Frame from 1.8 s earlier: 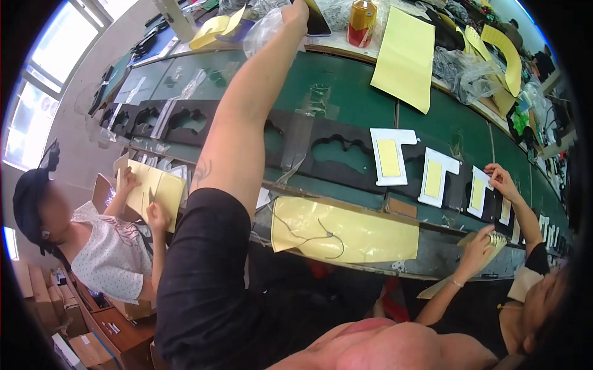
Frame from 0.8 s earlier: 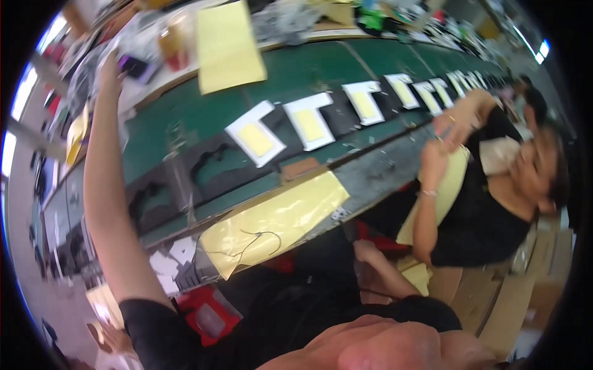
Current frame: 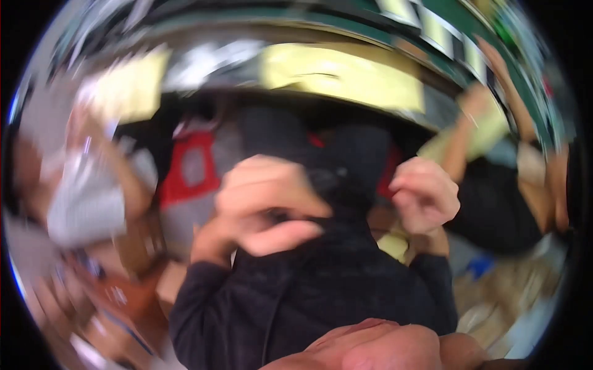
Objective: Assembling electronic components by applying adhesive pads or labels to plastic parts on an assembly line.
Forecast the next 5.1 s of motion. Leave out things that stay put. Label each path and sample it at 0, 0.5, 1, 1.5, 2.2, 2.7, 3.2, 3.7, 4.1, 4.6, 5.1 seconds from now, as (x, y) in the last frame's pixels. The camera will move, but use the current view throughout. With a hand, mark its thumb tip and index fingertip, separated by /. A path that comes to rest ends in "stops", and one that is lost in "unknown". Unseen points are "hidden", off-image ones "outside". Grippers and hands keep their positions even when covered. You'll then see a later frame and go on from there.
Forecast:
glossy empty yellow backing sheet: (343, 74) (343, 74) (343, 74) (343, 74) (343, 74) (343, 74) (343, 74) (343, 74) (337, 67) (262, 47) (294, 27)
left hand: (318, 230)/(320, 209) (372, 229)/(370, 211) (381, 232)/(382, 220) (373, 222)/(374, 214) (338, 180)/(333, 172) (335, 181)/(332, 173) (207, 53)/outside unknown
right hand: (391, 192)/(397, 180) (390, 344)/(412, 347) (398, 331)/(411, 338) (394, 224)/(400, 222) (380, 112)/(374, 120) (386, 79)/(388, 79) (385, 114)/(393, 104) (360, 144)/(356, 130) (348, 86)/(348, 74) (318, 81)/(316, 41) (312, 38)/outside

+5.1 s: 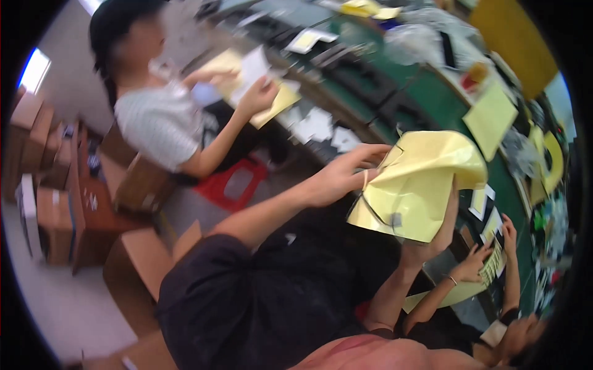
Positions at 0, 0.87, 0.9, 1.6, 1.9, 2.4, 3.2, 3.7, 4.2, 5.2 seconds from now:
glossy empty yellow backing sheet: (417, 185) (187, 261) (194, 264) (230, 315) hidden hidden hidden hidden hidden hidden
yellow sheet of adhesive pads: (491, 118) (491, 118) (491, 118) (491, 118) (491, 118) (491, 118) (491, 118) (491, 118) (491, 118) (481, 99)
left hand: (376, 170)/(384, 147) (179, 255)/(181, 257) (184, 262)/(186, 264) (215, 301)/(209, 303) (243, 217)/(242, 218) (333, 186)/(334, 182) (268, 114)/(267, 95) (413, 79)/(414, 73) (402, 55)/(403, 33) (462, 111)/(461, 110)
right hand: (422, 203)/(447, 180) (309, 187)/(302, 171) (310, 187)/(303, 170) (331, 195)/(324, 180) (376, 191)/(375, 177) (401, 201)/(403, 192) (397, 200)/(398, 193) (397, 202)/(400, 195) (394, 203)/(398, 195) (390, 196)/(394, 190)

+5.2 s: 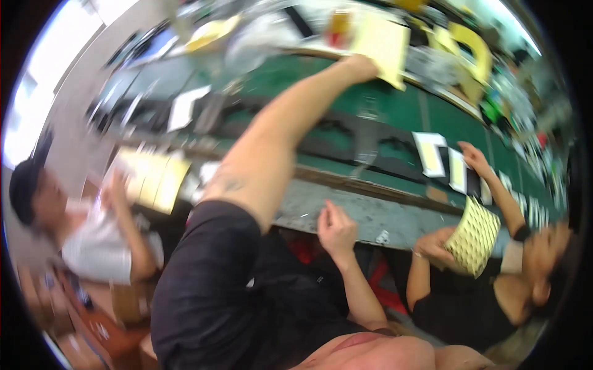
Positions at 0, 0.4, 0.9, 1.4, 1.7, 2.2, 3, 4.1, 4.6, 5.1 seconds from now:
yellow sheet of adhesive pads: (382, 48) (378, 55) (387, 55) (385, 57) (387, 56) (389, 53) (394, 6) (286, 207) (308, 212) (301, 199)
left hand: (368, 72)/(367, 71) (369, 86)/(368, 83) (376, 85)/(373, 81) (388, 101)/(385, 91) (389, 97)/(385, 90) (394, 80)/(388, 77) outside (212, 180)/(214, 180) (256, 169)/(250, 164) (235, 177)/(230, 165)
right hand: (324, 210)/(326, 202) (325, 212)/(327, 204) (326, 213)/(330, 205) (326, 213)/(329, 205) (326, 213)/(330, 206) (326, 213)/(329, 205) (374, 89)/(387, 80) (334, 234)/(341, 211) (345, 250)/(349, 228) (433, 259)/(465, 219)

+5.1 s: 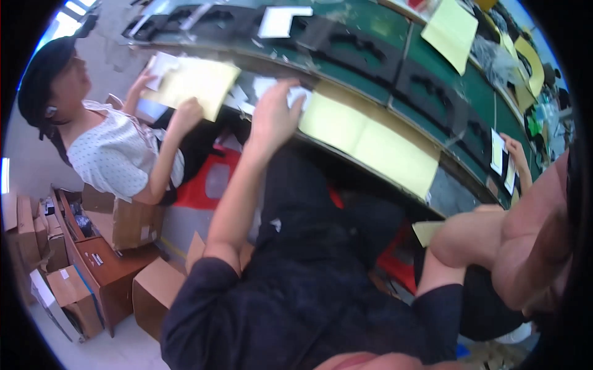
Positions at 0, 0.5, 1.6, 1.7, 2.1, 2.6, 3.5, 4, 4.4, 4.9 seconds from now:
small open cardboard box: (208, 254) (208, 254) (228, 264) (230, 264) (229, 250) stops
stack of white L-shaped plates: hidden hidden hidden hidden hidden (246, 240) (260, 224) (247, 232) (241, 248) (291, 172)
small clear plastic bag: hidden hidden hidden hidden hidden (246, 240) (260, 223) (246, 231) (240, 249) (277, 184)
left hand: (305, 96)/(300, 82) (264, 202)/(263, 198) (273, 248)/(274, 250) (279, 247)/(281, 250) (250, 249)/(243, 259) (253, 238)/(249, 248) (259, 216)/(259, 219) (252, 225)/(255, 230) (238, 248)/(241, 249) (273, 199)/(285, 172)
right hand: (506, 217)/(535, 187) (394, 209)/(447, 115) (438, 157)/(419, 160) (449, 159)/(434, 156) (463, 158)/(455, 148) (463, 156)/(452, 144) (460, 158)/(450, 147) (451, 158)/(444, 148) (433, 165)/(427, 158) (362, 224)/(350, 189)

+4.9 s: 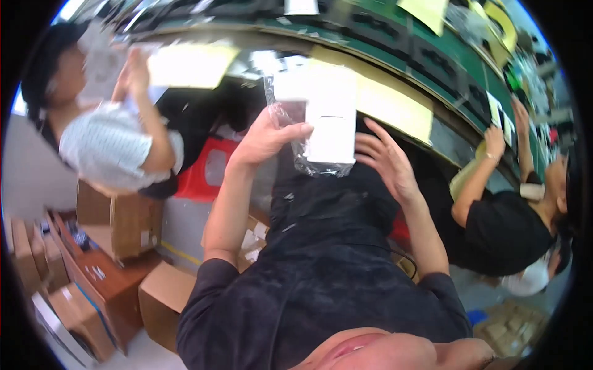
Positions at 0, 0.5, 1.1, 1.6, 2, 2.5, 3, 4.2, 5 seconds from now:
stack of white L-shaped plates: (320, 106) (402, 64) (411, 56) (398, 87) (370, 98) (299, 59) (282, 72) (320, 85) (320, 85)
small clear plastic bag: (310, 116) (403, 63) (407, 41) (400, 88) (370, 99) (381, 108) (363, 143) (382, 20) (308, 148)
left hand: (310, 128)/(314, 108) (398, 63)/(386, 29) (403, 93)/(419, 72) (384, 68)/(376, 64) (354, 85)/(349, 77) (278, 66)/(283, 64) (265, 60)/(262, 62) outside/(367, 1) (310, 116)/(312, 118)
right hand: (389, 143)/(367, 125) (399, 90)/(401, 77) (414, 73)/(406, 63) (404, 96)/(394, 84) (407, 85)/(391, 96) (410, 81)/(405, 99) (374, 114)/(362, 107) (403, 108)/(403, 101) (394, 110)/(393, 105)

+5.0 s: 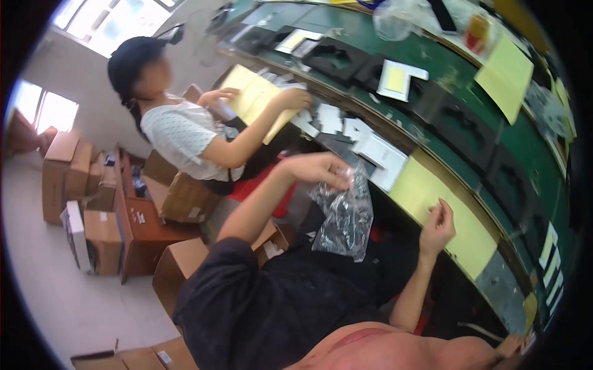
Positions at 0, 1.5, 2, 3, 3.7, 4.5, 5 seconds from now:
black adhesive pad: hidden hidden hidden hidden hidden (419, 170) (428, 188)
left hand: (345, 190)/(348, 191) (365, 255)/(371, 250) (371, 191)/(372, 186) (415, 161)/(408, 156) (415, 158)/(416, 160) (412, 159)/(413, 158) (408, 161)/(407, 158)
right hand: (438, 206)/(441, 200) (439, 213)/(442, 211) (435, 229)/(437, 228) (437, 187)/(443, 177) (427, 181)/(439, 175) (414, 166)/(418, 175) (433, 197)/(426, 202)

